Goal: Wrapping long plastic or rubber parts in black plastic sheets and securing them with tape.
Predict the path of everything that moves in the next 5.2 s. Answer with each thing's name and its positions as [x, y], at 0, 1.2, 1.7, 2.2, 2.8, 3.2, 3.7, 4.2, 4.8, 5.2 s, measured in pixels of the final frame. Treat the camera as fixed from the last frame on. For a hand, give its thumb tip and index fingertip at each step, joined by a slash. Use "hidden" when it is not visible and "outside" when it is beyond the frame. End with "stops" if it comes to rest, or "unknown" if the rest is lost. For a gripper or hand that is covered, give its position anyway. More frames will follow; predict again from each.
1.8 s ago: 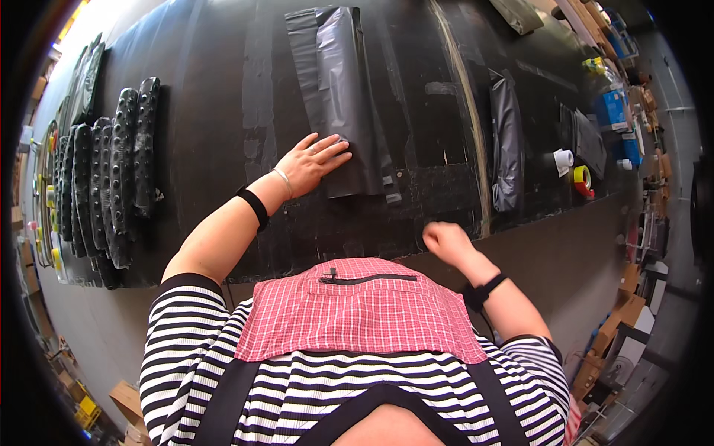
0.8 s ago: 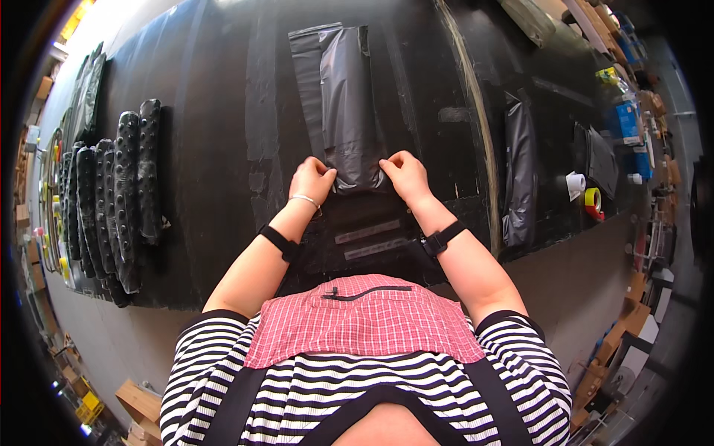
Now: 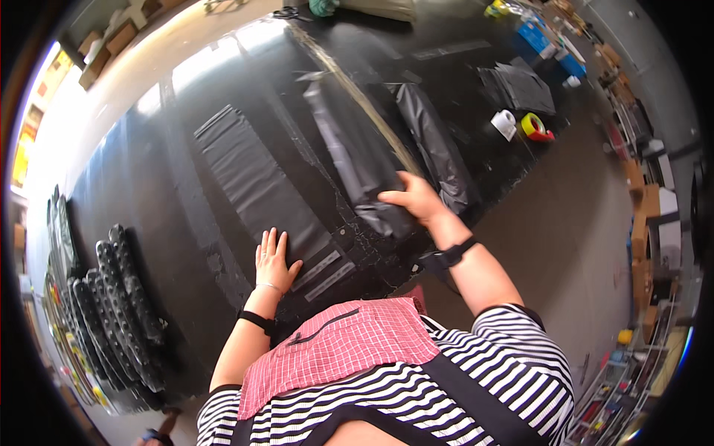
black plastic mailer bag: [355, 154] [406, 165] stops
black plastic mailer bag: [263, 190] [263, 190] [260, 196] [256, 193] [235, 178] [231, 171] [263, 198] [260, 202] [266, 205] [260, 205]
rolled black studded mat: [134, 281] [256, 220] [343, 265] [352, 278] [316, 242] [303, 253] hidden hidden hidden hidden
left hand: [299, 263]/[284, 234] [273, 285]/[270, 275] [309, 261]/[306, 257] [297, 251]/[294, 248] [276, 232]/[275, 234] [269, 234]/[268, 234] [297, 275]/[295, 274] [292, 264]/[294, 266] [290, 266]/[294, 270] [276, 262]/[286, 241]
right hand: [383, 195]/[389, 176] [263, 251]/[264, 230] [385, 312]/[381, 269] [393, 321]/[384, 278] [334, 293]/[339, 249] [298, 210]/[300, 208] [328, 256]/[329, 257] [325, 260]/[322, 254] [375, 298]/[379, 295] [388, 261]/[385, 258]

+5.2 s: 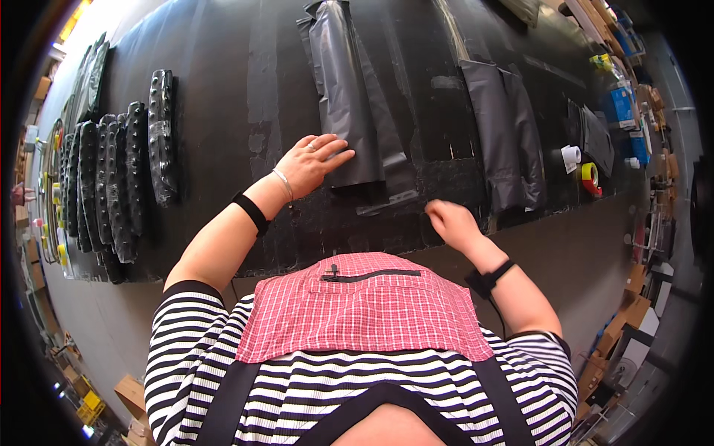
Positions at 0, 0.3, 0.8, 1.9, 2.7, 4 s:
black plastic mailer bag: [344, 98] [345, 89] [340, 79] [480, 121] [476, 130] [476, 130]
black plastic mailer bag: [385, 128] [385, 128] [385, 128] [385, 128] [348, 114] [333, 75]
rolled black studded mat: [163, 136] [163, 136] [163, 136] [161, 128] [456, 172] [392, 180]
left hand: [326, 164]/[348, 147] [336, 172]/[352, 163] [326, 129]/[327, 143] [183, 170]/[155, 161] [377, 199]/[371, 187] [357, 158]/[349, 155]
right hand: [433, 214]/[432, 210] [384, 167]/[376, 164] [370, 129]/[373, 134] [477, 185]/[504, 165] [442, 214]/[458, 175] [402, 248]/[427, 203]

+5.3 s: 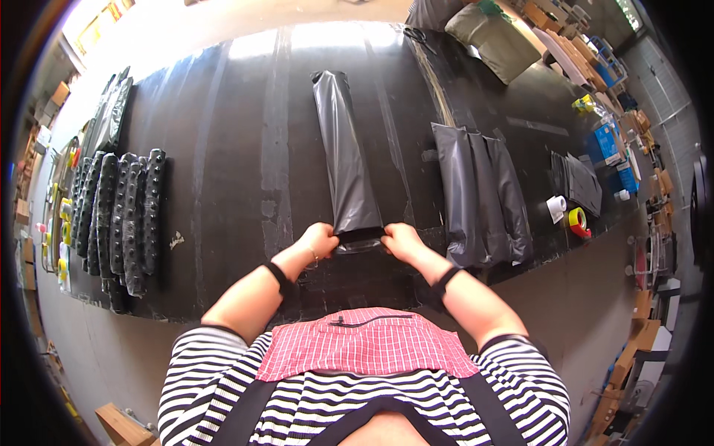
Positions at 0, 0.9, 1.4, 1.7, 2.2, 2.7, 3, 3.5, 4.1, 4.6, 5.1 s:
black plastic mailer bag: [346, 162] [341, 165] [341, 161] [340, 161] [343, 170] [342, 169] [339, 167] [339, 159] [326, 142] [409, 178] [522, 188]
left hand: [336, 241]/[333, 246] [339, 246]/[332, 252] [339, 246]/[338, 250] [338, 248]/[338, 248] [335, 250]/[334, 250] [328, 234]/[354, 219] [326, 239]/[353, 224] [323, 204]/[329, 216] [334, 215]/[328, 196] [379, 249]/[392, 228] [289, 258]/[291, 247]
right hand: [384, 238]/[385, 238] [343, 267]/[345, 268] [343, 265]/[341, 257] [342, 263]/[342, 258] [395, 297]/[395, 293] [418, 285]/[420, 283] [381, 236]/[376, 231] [376, 197]/[377, 209] [326, 192]/[360, 173] [435, 233]/[428, 220] [523, 232]/[538, 219]

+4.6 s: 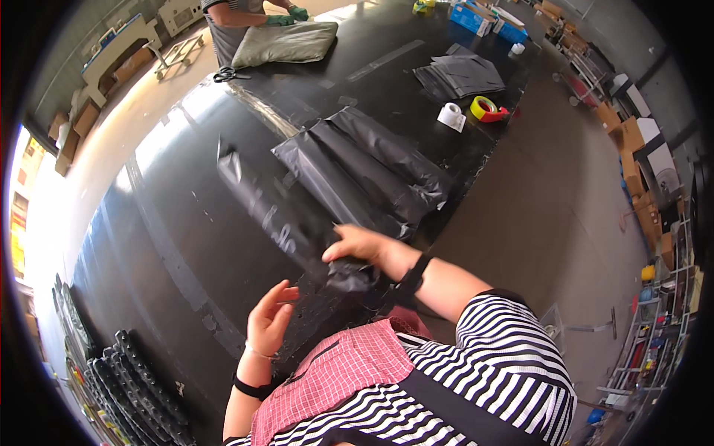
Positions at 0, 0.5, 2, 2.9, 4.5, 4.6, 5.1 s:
black plastic mailer bag: [284, 217] [406, 128] [409, 122] stops
stack of flat gray plastic bags: [463, 76] [463, 76] [477, 72] [474, 63] [518, 40] [518, 40] hidden
left hand: [290, 307]/[286, 282] [251, 349]/[248, 339] [470, 70]/[473, 61] [433, 110]/[404, 90] [518, 203]/[510, 204] [523, 244]/[514, 246] [470, 334]/[456, 341]
right hand: [326, 256]/[320, 244] [434, 167]/[440, 143] [525, 127]/[522, 125] [481, 81]/[478, 87] [475, 117]/[465, 113] [476, 156]/[464, 154] [353, 212]/[341, 211]

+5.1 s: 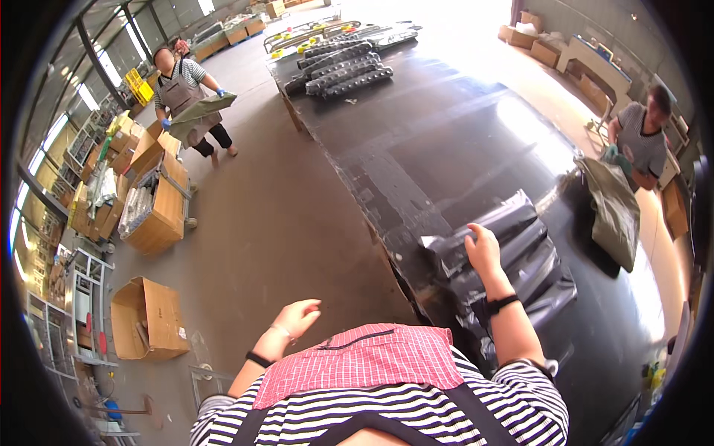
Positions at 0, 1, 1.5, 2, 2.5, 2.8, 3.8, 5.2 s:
rolled black studded mat: [359, 81] [359, 81] [359, 81] [345, 78] [392, 108] [388, 118] stops
left hand: [318, 314]/[318, 302] [310, 131]/[316, 127] [323, 105]/[324, 84] [319, 82]/[329, 84] [337, 136]/[357, 127] [336, 140]/[355, 132] [329, 121]/[335, 113] [323, 110]/[329, 106]
right hand: [468, 237]/[470, 228] [413, 198]/[428, 192] [384, 212]/[399, 216] [357, 214]/[381, 225] [363, 210]/[377, 217] [366, 210]/[376, 216] [369, 211]/[384, 223] [365, 202]/[376, 210]

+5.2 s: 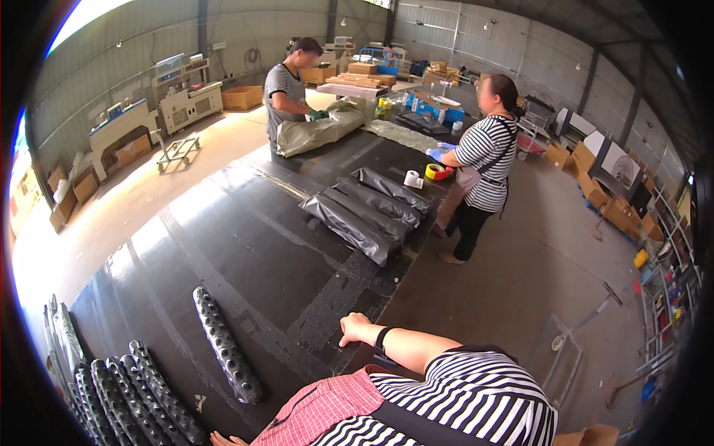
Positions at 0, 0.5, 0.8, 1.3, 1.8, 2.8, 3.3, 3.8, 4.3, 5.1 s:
left hand: [229, 436]/[215, 431] [218, 432]/[207, 429] [218, 428]/[209, 425] [217, 430]/[210, 428] [210, 426]/[199, 423] [213, 417]/[204, 414] [215, 422]/[206, 418] [217, 425]/[208, 422] [218, 426]/[210, 422] [218, 438]/[210, 433]
right hand: [343, 346]/[347, 332] [367, 232]/[368, 215] [427, 106]/[429, 77] [421, 71]/[420, 57] [356, 305]/[356, 290] unknown

